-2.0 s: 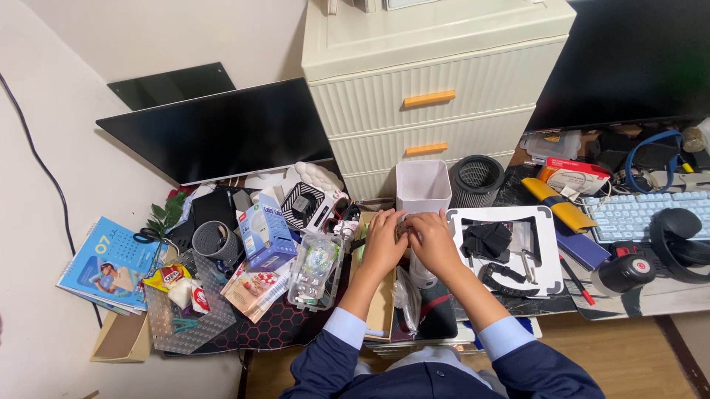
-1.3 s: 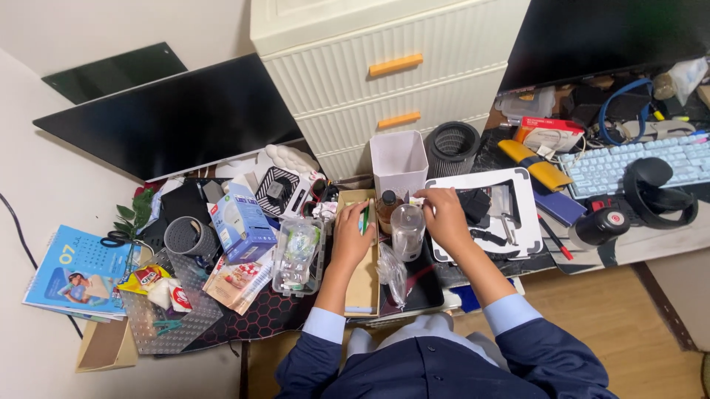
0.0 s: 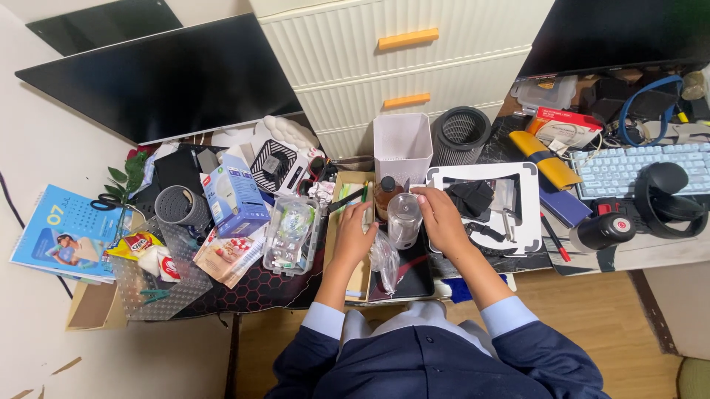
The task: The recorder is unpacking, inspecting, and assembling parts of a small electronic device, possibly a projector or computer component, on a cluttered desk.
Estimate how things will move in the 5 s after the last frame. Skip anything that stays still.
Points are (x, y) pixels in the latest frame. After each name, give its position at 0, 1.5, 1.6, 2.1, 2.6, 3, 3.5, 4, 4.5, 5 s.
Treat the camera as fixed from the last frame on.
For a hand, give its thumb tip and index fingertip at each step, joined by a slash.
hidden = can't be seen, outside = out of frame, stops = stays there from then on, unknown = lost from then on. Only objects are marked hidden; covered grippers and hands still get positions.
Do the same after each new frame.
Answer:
left hand: (375, 224)/(368, 202) (397, 195)/(394, 172) (397, 194)/(393, 171) (374, 147)/(366, 111) (352, 156)/(347, 125) (362, 158)/(360, 126) (323, 184)/(314, 156) (249, 245)/(225, 227) (221, 266)/(196, 249) (232, 235)/(213, 215)
right hand: (421, 197)/(414, 191) (417, 191)/(410, 181) (414, 188)/(408, 178) (398, 137)/(388, 116) (392, 138)/(383, 123) (399, 147)/(390, 133) (417, 158)/(411, 144) (303, 194)/(292, 185) (259, 228)/(245, 222) (310, 157)/(312, 144)

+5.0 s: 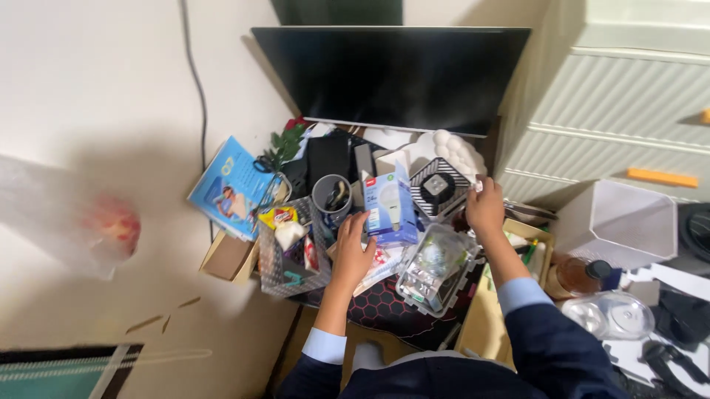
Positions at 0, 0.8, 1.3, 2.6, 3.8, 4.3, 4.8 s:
square white fan unit with striped grille: (438, 187) (460, 186) (466, 189) (528, 198) (440, 205) (465, 212) (554, 188)
dark grey cylindrical filter: (697, 231) (697, 231) (697, 231) (697, 231) (661, 226) (649, 222) (645, 226)
left hand: (374, 239)/(366, 212) (411, 236)/(409, 210) (448, 205)/(419, 176) (466, 192)/(476, 194) (413, 215)/(408, 207) (440, 221)/(419, 208) (505, 200)/(486, 177)
right hand: (468, 187)/(474, 176) (489, 190)/(497, 180) (495, 205)/(500, 193) (551, 213)/(567, 188) (661, 232)/(702, 229) (644, 233)/(673, 221) (637, 232)/(673, 222)

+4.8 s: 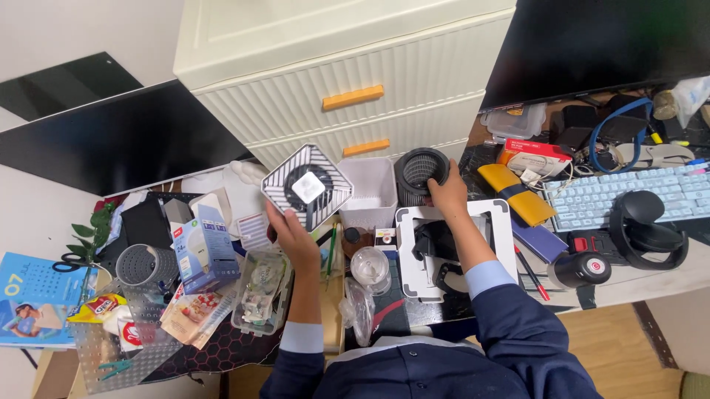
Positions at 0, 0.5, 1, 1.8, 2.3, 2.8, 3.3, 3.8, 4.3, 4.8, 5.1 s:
square white fan unit with striped grille: (307, 187) (406, 202) (451, 253) (461, 256) (456, 250) stops
dark grey cylindrical filter: (422, 175) (425, 164) (419, 176) (428, 173) (436, 169) (405, 158) (357, 172) (354, 179) (354, 185) (352, 182) (361, 181)
left hand: (285, 211)/(268, 196) (369, 200)/(365, 183) (434, 248)/(431, 216) (445, 233)/(442, 220) (444, 232)/(429, 210) (364, 200)/(357, 187) (348, 184)/(326, 160) (347, 193)/(329, 176) (349, 199)/(327, 173) (342, 192)/(327, 168) (369, 191)/(358, 160)
right hand: (429, 179)/(454, 157) (441, 172)/(450, 159) (436, 176)/(445, 161) (447, 173)/(453, 152) (473, 171)/(472, 137) (453, 159)/(455, 125) (379, 169)/(386, 150) (373, 180)/(377, 164) (378, 182)/(374, 172) (374, 184)/(371, 166) (371, 192)/(375, 166)

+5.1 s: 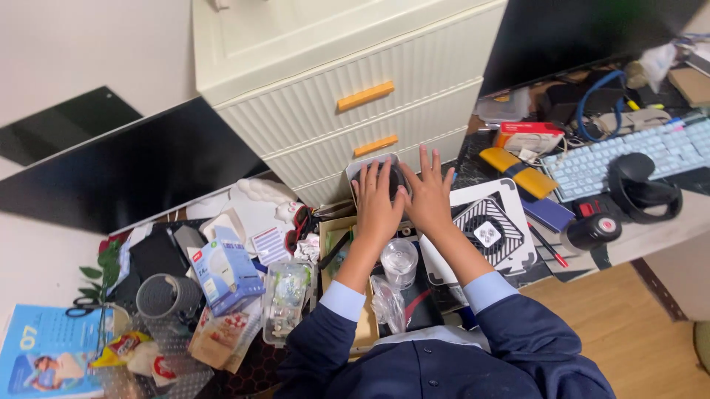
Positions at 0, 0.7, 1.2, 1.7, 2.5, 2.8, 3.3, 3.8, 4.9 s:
white charger with cable: (528, 153) (528, 153) (528, 153) (514, 157) (518, 146) (533, 135) (527, 133) (501, 155) (426, 167)
left hand: (402, 189)/(387, 160) (519, 191)/(514, 160) (545, 178)/(540, 165) (534, 174)/(518, 145) (533, 154)/(528, 152) (526, 131)/(521, 137) (532, 116)/(540, 117) (425, 149)/(437, 154) (429, 167)/(419, 152)
right hand: (401, 190)/(402, 163) (515, 192)/(520, 162) (579, 189)/(577, 170) (597, 185)/(596, 171) (567, 170)/(564, 159) (565, 160)/(565, 142) (517, 168)/(518, 153) (529, 132)/(519, 147) (432, 159)/(423, 148)

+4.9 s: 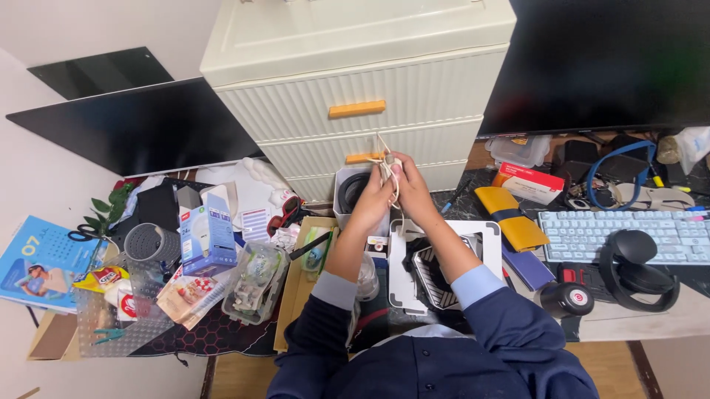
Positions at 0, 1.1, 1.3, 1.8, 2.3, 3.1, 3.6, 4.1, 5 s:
white charger with cable: (388, 172) (361, 190) (361, 195) (371, 197) (383, 200) stops
black smartwatch: (579, 189) (579, 189) (579, 189) (579, 189) (579, 189) (579, 189) (561, 186) (502, 189) (437, 191)
left hand: (393, 173)/(391, 157) (359, 206)/(360, 188) (361, 203)/(355, 192) (396, 181)/(392, 178) (511, 198)/(506, 194) (559, 208)/(558, 185) (559, 187)/(574, 162) (523, 182)/(512, 176) (431, 192)/(426, 182)
right hand: (394, 165)/(390, 154) (376, 195)/(379, 194) (370, 202)/(370, 190) (399, 186)/(397, 179) (515, 201)/(513, 199) (610, 222)/(606, 212) (556, 191)/(553, 186) (519, 175)/(499, 190) (465, 179)/(457, 186)

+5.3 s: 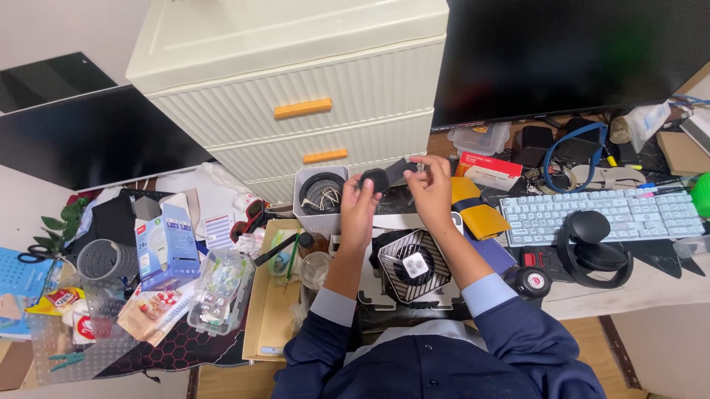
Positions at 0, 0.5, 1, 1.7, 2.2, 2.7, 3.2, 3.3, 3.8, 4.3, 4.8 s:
black smartwatch: (384, 177) (399, 176) (375, 153) (323, 109) (339, 30) (325, 15) outside outside outside (296, 10) (294, 12)
left hand: (365, 182)/(363, 175) (385, 180)/(389, 171) (370, 166)/(366, 154) (322, 126)/(318, 114) (314, 32)/(317, 20) (312, 11)/(315, 9) (309, 10)/(313, 12) (310, 11)/(313, 10) (313, 39)/(316, 39) (317, 49)/(314, 43) (312, 47)/(312, 42)
right hand: (407, 172)/(408, 162) (398, 182)/(403, 155) (374, 162)/(380, 132) (326, 121)/(332, 100) (338, 33)/(350, 21) (320, 6)/outside outside outside outside (303, 10)/outside (296, 15)/outside

